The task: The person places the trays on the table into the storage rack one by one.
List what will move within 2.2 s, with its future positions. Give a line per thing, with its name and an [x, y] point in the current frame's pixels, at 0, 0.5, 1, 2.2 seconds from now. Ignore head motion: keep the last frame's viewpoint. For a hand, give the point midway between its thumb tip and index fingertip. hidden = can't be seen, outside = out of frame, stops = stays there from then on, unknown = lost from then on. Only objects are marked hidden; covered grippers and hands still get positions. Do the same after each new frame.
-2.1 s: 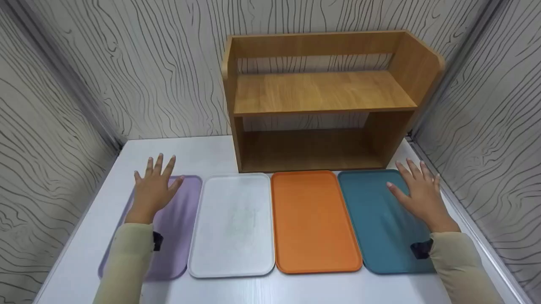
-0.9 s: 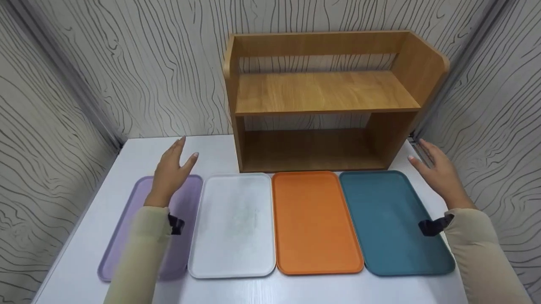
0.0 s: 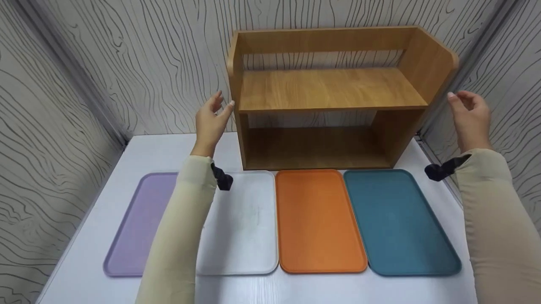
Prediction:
left hand: [234, 105] [241, 95] [242, 88] [235, 85]
right hand: [457, 100] [458, 82] [452, 76] [448, 79]

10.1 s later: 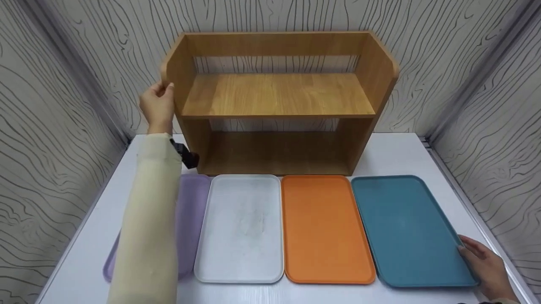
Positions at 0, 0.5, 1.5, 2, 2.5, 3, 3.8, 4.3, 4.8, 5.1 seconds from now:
teal tray: [411, 229] [413, 225] [383, 218] [365, 215] [340, 211] [321, 181] [276, 114] [253, 105] [234, 103] [231, 103]

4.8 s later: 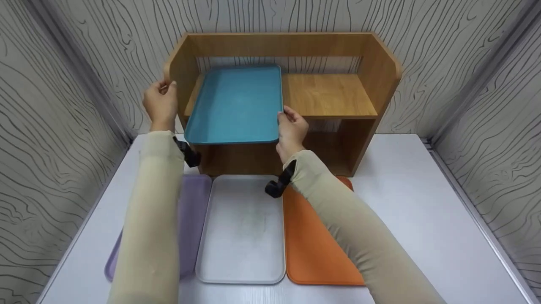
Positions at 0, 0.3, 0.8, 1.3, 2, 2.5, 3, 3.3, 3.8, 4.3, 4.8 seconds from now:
right hand: [288, 117] [283, 118] [279, 120] [282, 120] [317, 157] [342, 193] [365, 223] [371, 234] [369, 238] [372, 238] [376, 230]

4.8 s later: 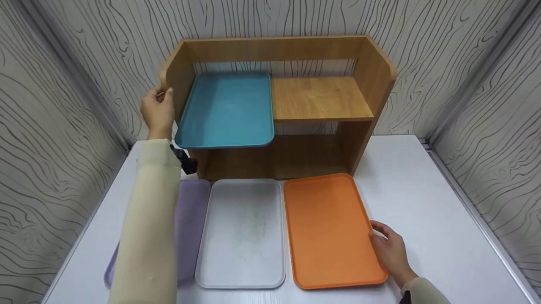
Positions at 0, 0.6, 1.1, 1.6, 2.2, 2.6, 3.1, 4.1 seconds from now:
orange tray: [332, 230] [339, 227] [347, 217] [356, 208] [366, 185] [357, 156] [339, 122] [325, 101]
right hand: [376, 232] [383, 223] [394, 215] [410, 205] [427, 184] [417, 158] [393, 125] [374, 104]

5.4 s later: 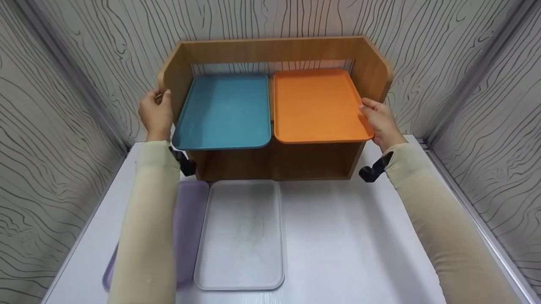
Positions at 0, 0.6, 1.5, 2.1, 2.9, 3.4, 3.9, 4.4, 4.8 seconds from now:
white tray: [241, 233] [241, 233] [241, 233] [241, 233] [241, 233] [249, 235] [261, 236] [273, 232] [291, 215]
right hand: [368, 110] [373, 109] [359, 169] [306, 223] [286, 254] [297, 249] [313, 240] [325, 234] [343, 223]

